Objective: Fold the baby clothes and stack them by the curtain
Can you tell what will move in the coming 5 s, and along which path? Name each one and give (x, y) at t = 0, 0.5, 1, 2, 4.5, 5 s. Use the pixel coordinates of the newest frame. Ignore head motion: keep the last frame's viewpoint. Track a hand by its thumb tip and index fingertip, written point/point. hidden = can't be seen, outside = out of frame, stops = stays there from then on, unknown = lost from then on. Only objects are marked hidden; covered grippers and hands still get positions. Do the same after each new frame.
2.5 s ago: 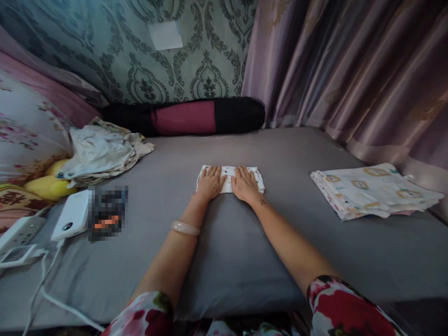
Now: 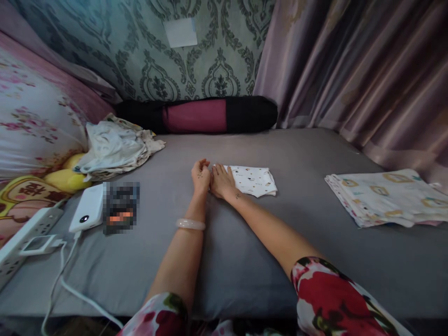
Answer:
white dotted baby garment: (244, 180) (242, 180) (242, 180) (242, 180) (324, 172) (418, 183)
left hand: (204, 167)/(207, 160) (229, 172)/(233, 168) (233, 176)/(235, 170) (236, 175)/(233, 167) (294, 163)/(284, 169) (373, 175)/(362, 183)
right hand: (211, 176)/(213, 167) (236, 175)/(239, 166) (237, 177)/(239, 168) (250, 173)/(256, 166) (344, 159)/(342, 159) (430, 166)/(433, 167)

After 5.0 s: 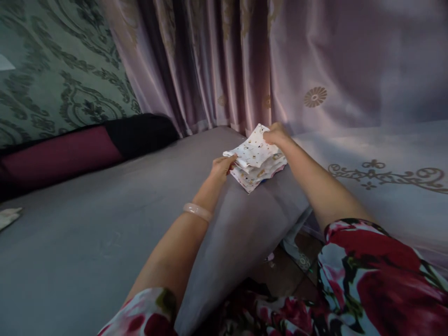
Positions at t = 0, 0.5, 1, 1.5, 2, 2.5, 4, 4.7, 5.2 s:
white dotted baby garment: (253, 150) (260, 156) (255, 162) (254, 162) (234, 165) stops
left hand: (238, 153)/(234, 161) (249, 159)/(246, 165) (247, 164)/(244, 169) (236, 167)/(235, 170) (164, 199)/(164, 197) (148, 209)/(151, 205) (73, 230)/(86, 223) unknown

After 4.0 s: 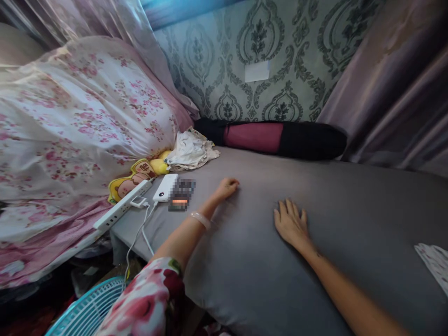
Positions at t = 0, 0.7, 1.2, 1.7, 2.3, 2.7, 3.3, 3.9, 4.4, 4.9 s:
white baby top with blue trim: (186, 149) (186, 149) (190, 145) (190, 147) (190, 148) (190, 147) (182, 132) (233, 134) (275, 168) (282, 186)
right hand: (276, 211)/(280, 202) (277, 211)/(280, 202) (277, 211)/(280, 202) (277, 211)/(280, 202) (277, 211)/(280, 202) (277, 211)/(280, 202) (277, 211)/(280, 202) (276, 211)/(279, 202) (276, 204)/(276, 193) unknown

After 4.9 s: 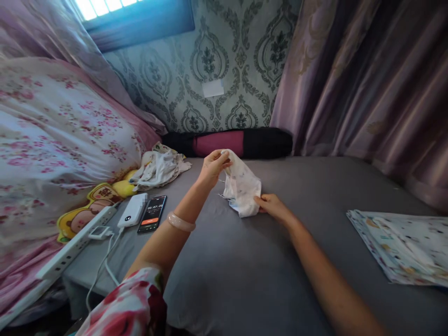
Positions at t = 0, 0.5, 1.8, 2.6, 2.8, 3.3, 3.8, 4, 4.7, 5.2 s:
white baby top with blue trim: (242, 185) (254, 190) (255, 203) (253, 198) (255, 198) (264, 196) (267, 196) (266, 197) (237, 190) (248, 164)
left hand: (231, 151)/(229, 153) (234, 176)/(236, 177) (253, 194)/(255, 195) (228, 190)/(230, 186) (233, 193)/(234, 190) (240, 194)/(242, 192) (252, 194)/(253, 193) (250, 192)/(249, 195) (222, 163)/(221, 164) (221, 132)/(219, 133)

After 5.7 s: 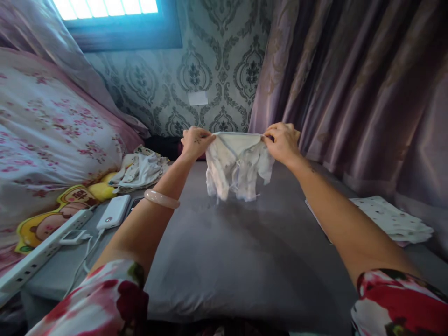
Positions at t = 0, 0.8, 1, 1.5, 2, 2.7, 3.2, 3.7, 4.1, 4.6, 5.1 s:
white baby top with blue trim: (237, 166) (236, 179) (238, 170) (234, 167) (233, 179) (235, 220) (235, 225) (234, 207) (233, 198) (233, 195) (232, 193)
right hand: (258, 137)/(260, 141) (256, 145)/(259, 148) (258, 143)/(258, 145) (254, 142)/(256, 145) (255, 150)/(257, 153) (247, 187)/(248, 190) (245, 192)/(244, 193) (243, 180)/(243, 182) (242, 174)/(243, 176) (245, 167)/(247, 176) (258, 176)/(260, 179)

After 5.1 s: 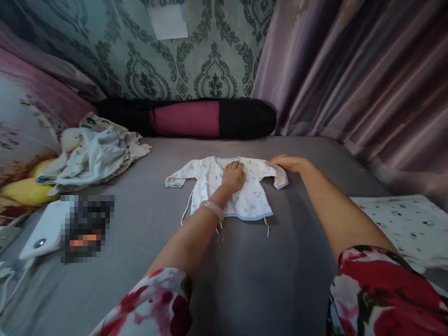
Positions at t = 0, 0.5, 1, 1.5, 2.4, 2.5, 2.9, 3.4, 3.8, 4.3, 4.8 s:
left hand: (242, 172)/(244, 166) (240, 173)/(243, 167) (237, 174)/(243, 167) (238, 173)/(244, 167) (236, 183)/(237, 175) (232, 185)/(233, 177) (223, 187)/(225, 179) (186, 174)/(190, 170) (172, 180)/(169, 173) (169, 180)/(171, 177) (168, 171)/(166, 166)
right hand: (263, 164)/(266, 168) (283, 169)/(283, 166) (288, 168)/(284, 166) (249, 170)/(252, 162) (246, 165)/(247, 158) (235, 166)/(238, 159) (232, 165)/(237, 158) (220, 164)/(220, 161) (224, 168)/(220, 163) (220, 172)/(211, 160) (213, 166)/(209, 164)

